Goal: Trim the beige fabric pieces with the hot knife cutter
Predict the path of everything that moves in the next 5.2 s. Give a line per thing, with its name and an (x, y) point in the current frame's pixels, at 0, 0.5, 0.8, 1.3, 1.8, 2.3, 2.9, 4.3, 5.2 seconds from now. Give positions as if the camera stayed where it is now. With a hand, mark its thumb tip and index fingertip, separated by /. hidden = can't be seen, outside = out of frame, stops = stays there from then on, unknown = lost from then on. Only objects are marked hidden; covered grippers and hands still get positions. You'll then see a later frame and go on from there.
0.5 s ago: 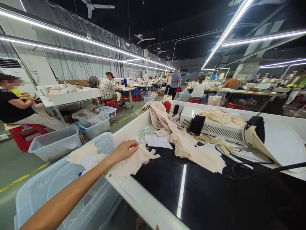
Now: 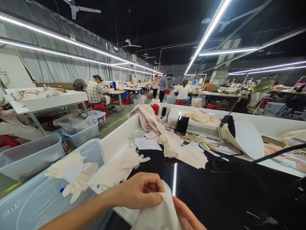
black hot knife cutter: outside outside outside outside outside outside (259, 166) (239, 158) (239, 157)
beige fabric piece: (158, 214) (161, 217) (164, 213) (167, 211) (180, 213) (183, 216) (183, 218) (183, 213) (181, 213)
left hand: (164, 207)/(158, 197) (177, 202)/(163, 205) (179, 197)/(163, 199) (177, 190)/(173, 197) (191, 215)/(190, 214) (198, 222)/(203, 223) outside/(203, 216) (206, 222)/(203, 210) (204, 220)/(202, 211)

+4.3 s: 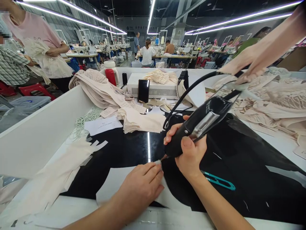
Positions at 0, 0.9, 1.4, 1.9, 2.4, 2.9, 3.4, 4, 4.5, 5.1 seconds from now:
black hot knife cutter: (198, 125) (198, 125) (195, 127) (195, 127) (191, 129) (189, 130) (195, 130) hidden hidden hidden
beige fabric piece: (146, 185) (145, 186) (144, 186) (144, 186) (144, 186) (144, 185) (144, 186) (129, 173) (128, 172) (127, 169)
left hand: (165, 183)/(163, 172) (163, 183)/(162, 172) (163, 182)/(163, 172) (164, 183)/(163, 173) (163, 184)/(162, 173) (163, 183)/(162, 173) (164, 183)/(163, 173) (153, 168)/(156, 163) (172, 190)/(171, 184) (168, 186)/(169, 178)
right hand: (181, 135)/(184, 123) (183, 134)/(185, 124) (180, 136)/(184, 123) (179, 135)/(184, 124) (179, 138)/(182, 123) (176, 139)/(180, 123) (178, 136)/(183, 128) (214, 162)/(227, 147) (201, 153)/(213, 145) (198, 152)/(213, 146)

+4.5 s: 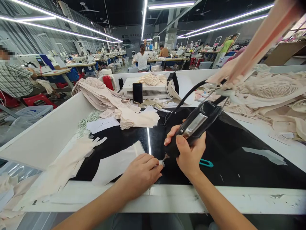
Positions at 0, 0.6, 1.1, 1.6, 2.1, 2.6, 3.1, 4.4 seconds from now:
black hot knife cutter: (192, 128) (191, 126) (192, 125) (191, 126) (195, 128) (194, 131) (198, 131) (184, 125)
left hand: (163, 172)/(162, 168) (159, 170)/(161, 164) (159, 171)/(161, 165) (159, 170)/(162, 166) (159, 170)/(161, 166) (156, 168)/(159, 166) (151, 162)/(153, 164) (151, 162)/(154, 163)
right hand: (174, 134)/(184, 127) (172, 133)/(184, 128) (174, 131)/(184, 129) (172, 132)/(184, 131) (175, 133)/(186, 129) (173, 136)/(185, 132) (176, 138)/(186, 132) (165, 131)/(175, 125)

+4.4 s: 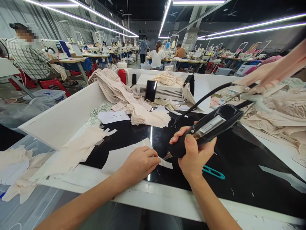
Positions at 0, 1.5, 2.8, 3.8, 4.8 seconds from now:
black hot knife cutter: (206, 130) (205, 134) (214, 126) (196, 130) (198, 129)
beige fabric piece: (135, 153) (135, 153) (147, 162) (142, 168) (141, 169)
left hand: (158, 161)/(160, 163) (157, 162)/(161, 163) (143, 166)/(146, 170) (152, 169)/(156, 160) (151, 170)/(157, 162)
right hand: (183, 133)/(194, 128) (181, 137)/(193, 133) (192, 129)/(200, 130) (177, 132)/(187, 129) (178, 131)/(189, 130)

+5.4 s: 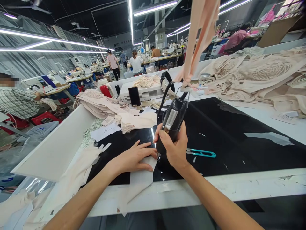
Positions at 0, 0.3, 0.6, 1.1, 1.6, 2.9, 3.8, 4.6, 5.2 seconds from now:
black hot knife cutter: (172, 123) (171, 125) (173, 128) (174, 126) (181, 122) (182, 136) (154, 120) (153, 122) (158, 124)
beige fabric piece: (143, 174) (142, 175) (142, 175) (142, 175) (144, 171) (143, 181) (140, 181) stops
left hand: (152, 171)/(156, 162) (153, 172)/(158, 160) (153, 172)/(158, 159) (153, 170)/(156, 157) (144, 172)/(149, 173) (144, 164)/(146, 163) stops
right hand: (156, 130)/(166, 126) (156, 133)/(164, 129) (156, 135)/(164, 130) (158, 135)/(165, 130) (163, 133)/(170, 125) (165, 146)/(171, 131) (140, 129)/(147, 120) (139, 130)/(146, 124) (143, 133)/(150, 124)

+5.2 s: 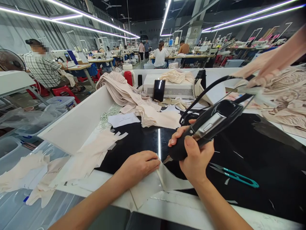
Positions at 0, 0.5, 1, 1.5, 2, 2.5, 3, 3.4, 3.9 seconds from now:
black hot knife cutter: (206, 129) (223, 129) (222, 135) (208, 135) (245, 142) (254, 148) (231, 142) (228, 141) (217, 138)
beige fabric piece: (153, 180) (154, 181) (157, 178) (157, 179) (155, 175) (152, 171) stops
left hand: (160, 165)/(160, 166) (160, 166)/(161, 163) (161, 174)/(164, 174) (160, 176)/(163, 175) (162, 173)/(166, 170) (167, 179)/(171, 179) (164, 179)/(171, 179) (162, 179)/(171, 179) (165, 178)/(171, 177)
right hand: (182, 134)/(190, 125) (194, 134)/(202, 124) (194, 139)/(202, 128) (183, 140)/(191, 134) (216, 148)/(222, 133) (216, 153)/(225, 139) (201, 147)/(210, 135) (195, 144)/(205, 134) (189, 142)/(197, 136)

